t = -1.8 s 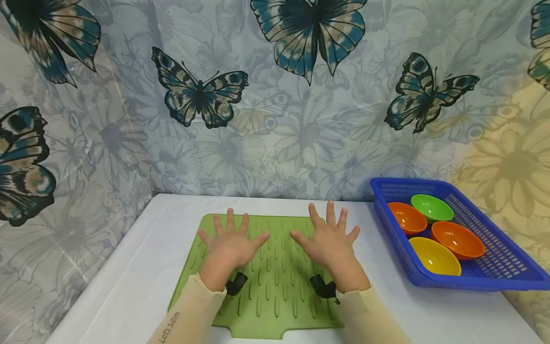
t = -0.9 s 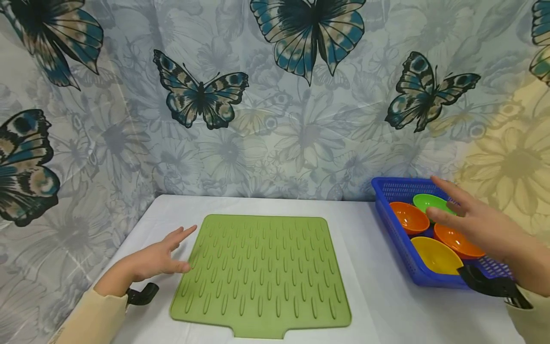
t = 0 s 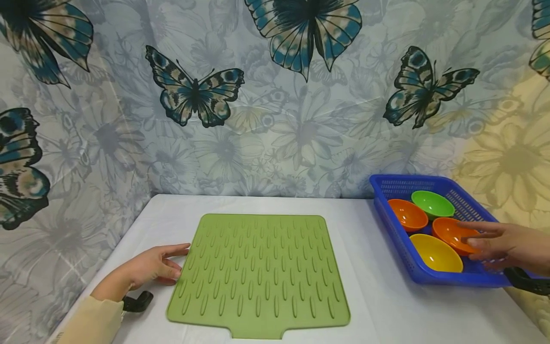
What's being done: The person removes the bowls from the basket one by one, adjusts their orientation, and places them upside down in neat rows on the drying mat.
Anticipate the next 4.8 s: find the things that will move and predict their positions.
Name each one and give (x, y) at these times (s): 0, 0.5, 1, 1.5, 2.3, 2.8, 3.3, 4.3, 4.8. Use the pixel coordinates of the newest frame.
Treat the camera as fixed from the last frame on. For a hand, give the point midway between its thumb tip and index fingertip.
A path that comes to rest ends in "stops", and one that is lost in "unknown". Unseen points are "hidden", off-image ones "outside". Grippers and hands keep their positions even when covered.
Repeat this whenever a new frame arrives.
yellow plastic bowl: (436, 254) (436, 254) (436, 254) (432, 252) (432, 247) (440, 237) (437, 226) (387, 218) (348, 221)
right hand: (471, 233) (459, 246) (453, 249) (450, 251) (453, 249) (461, 240) (461, 233) (409, 218) (373, 219)

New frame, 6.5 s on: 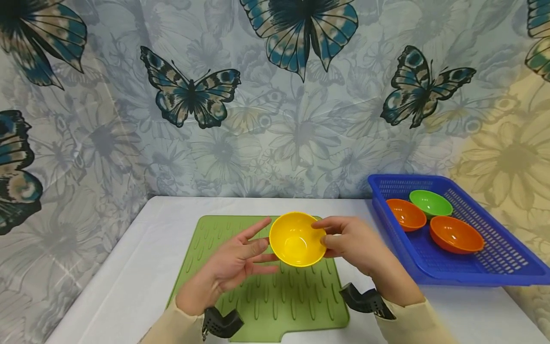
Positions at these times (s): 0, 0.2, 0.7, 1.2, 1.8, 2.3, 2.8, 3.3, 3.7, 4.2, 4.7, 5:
yellow plastic bowl: (297, 239) (294, 240) (293, 244) (291, 245) (291, 244) (286, 240) (278, 231) (276, 229) (279, 229) (287, 234) (290, 247) (290, 249)
left hand: (277, 230) (280, 230) (278, 235) (276, 236) (276, 236) (273, 232) (266, 226) (266, 227) (271, 233) (280, 256) (288, 268) (292, 274)
right hand: (324, 234) (320, 235) (319, 239) (316, 239) (315, 240) (316, 228) (335, 208) (328, 214) (324, 216) (322, 219) (315, 231) (309, 238)

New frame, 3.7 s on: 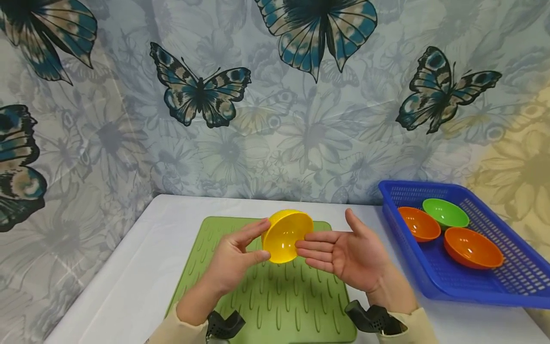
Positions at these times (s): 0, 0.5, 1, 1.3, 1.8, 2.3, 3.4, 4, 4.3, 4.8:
yellow plastic bowl: (287, 236) (295, 242) (298, 255) (298, 257) (300, 254) (298, 249) (288, 254) stops
left hand: (278, 240) (287, 265) (295, 278) (299, 284) (300, 276) (274, 231) (281, 242) stops
right hand: (334, 224) (332, 228) (324, 239) (318, 246) (320, 247) (320, 243) (307, 244) stops

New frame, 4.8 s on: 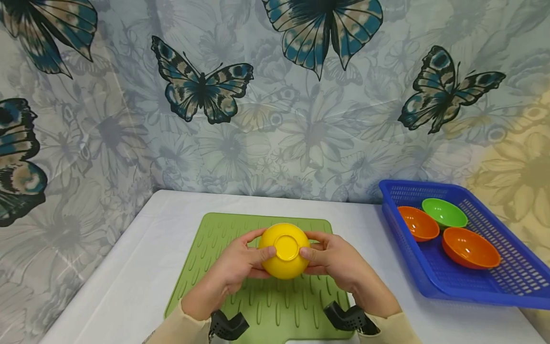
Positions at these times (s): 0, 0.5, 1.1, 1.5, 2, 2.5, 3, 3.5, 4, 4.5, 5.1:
yellow plastic bowl: (284, 251) (279, 250) (266, 231) (255, 223) (237, 211) (221, 214) (217, 219) (217, 221) stops
left hand: (280, 239) (274, 238) (261, 221) (249, 213) (231, 201) (215, 205) (212, 209) (214, 211) (218, 214) stops
right hand: (307, 241) (302, 238) (290, 220) (277, 212) (258, 202) (241, 207) (240, 214) (240, 217) (241, 218) (247, 215) (262, 211)

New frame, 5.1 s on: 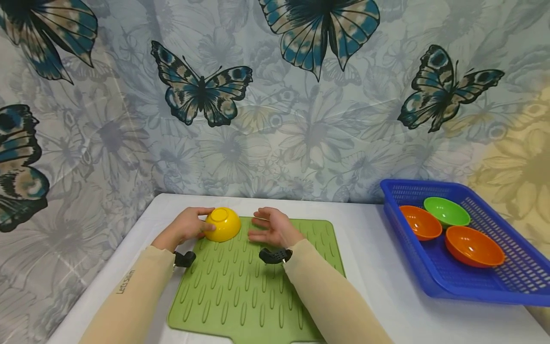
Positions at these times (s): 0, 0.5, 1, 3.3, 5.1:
right hand: (263, 212) (286, 211) (331, 210) unknown

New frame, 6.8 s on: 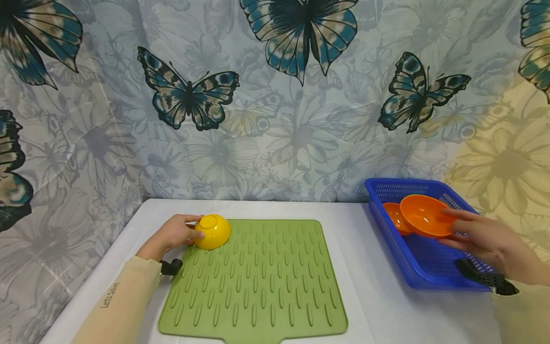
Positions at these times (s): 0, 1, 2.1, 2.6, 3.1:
orange plastic bowl: (427, 216) (359, 218) (331, 230) (310, 240) (302, 247)
left hand: (211, 227) (211, 228) (254, 225) (281, 238) (286, 241)
right hand: (456, 221) (379, 218) (354, 230) (333, 239) (324, 245)

